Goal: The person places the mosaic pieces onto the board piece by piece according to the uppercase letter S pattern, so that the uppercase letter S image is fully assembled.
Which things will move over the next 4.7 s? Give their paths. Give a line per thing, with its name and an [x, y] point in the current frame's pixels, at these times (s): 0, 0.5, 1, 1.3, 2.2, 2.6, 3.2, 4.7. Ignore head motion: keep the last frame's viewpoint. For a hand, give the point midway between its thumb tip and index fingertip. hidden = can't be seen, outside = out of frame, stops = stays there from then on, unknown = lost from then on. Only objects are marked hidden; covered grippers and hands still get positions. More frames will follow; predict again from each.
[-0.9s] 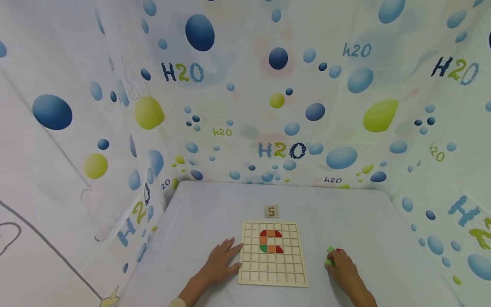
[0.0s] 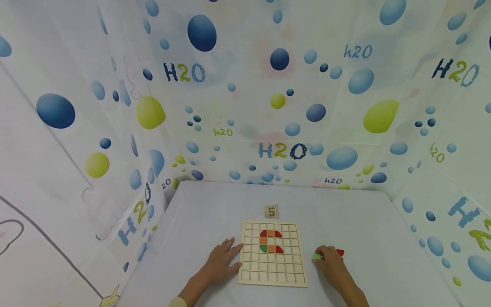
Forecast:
light green square tile: [316, 257] [291, 257] [280, 258] stops
right hand: [308, 258] [283, 258] [272, 263] [271, 263] [273, 261] [273, 262] [295, 253] [330, 261]

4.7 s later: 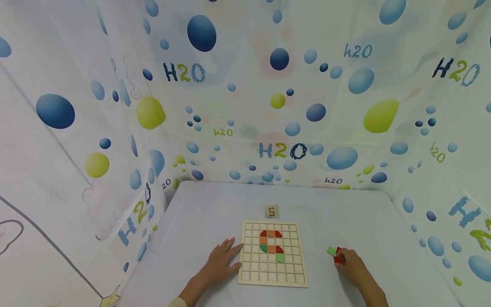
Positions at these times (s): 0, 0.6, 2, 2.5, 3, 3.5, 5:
red quarter-circle tile: [338, 259] [330, 261] [299, 258] [281, 267] stops
right hand: [330, 261] [322, 263] [290, 261] [272, 270] [272, 270] [273, 269] [311, 250]

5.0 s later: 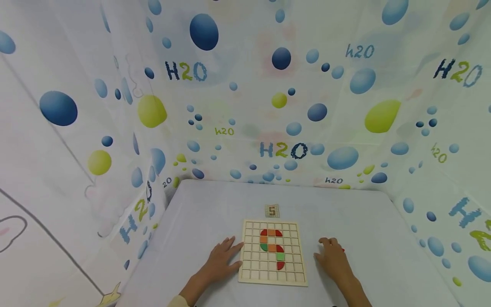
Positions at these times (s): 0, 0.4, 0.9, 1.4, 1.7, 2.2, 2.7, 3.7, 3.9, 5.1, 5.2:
light green square tile: hidden [330, 251] [329, 252] [322, 251] [304, 248] [275, 259] [274, 261] [272, 266] stops
right hand: [311, 249] [323, 251] [322, 252] [314, 251] [297, 249] [267, 261] [265, 264] [266, 270] [279, 260] [332, 253] [332, 253]

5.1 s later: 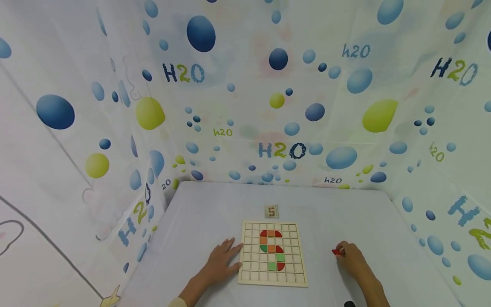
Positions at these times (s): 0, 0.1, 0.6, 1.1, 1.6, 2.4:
red quarter-circle tile: [337, 252] [336, 252] [332, 251] [292, 252] [263, 262] hidden
right hand: [331, 253] [331, 253] [325, 254] [284, 254] [255, 265] unknown

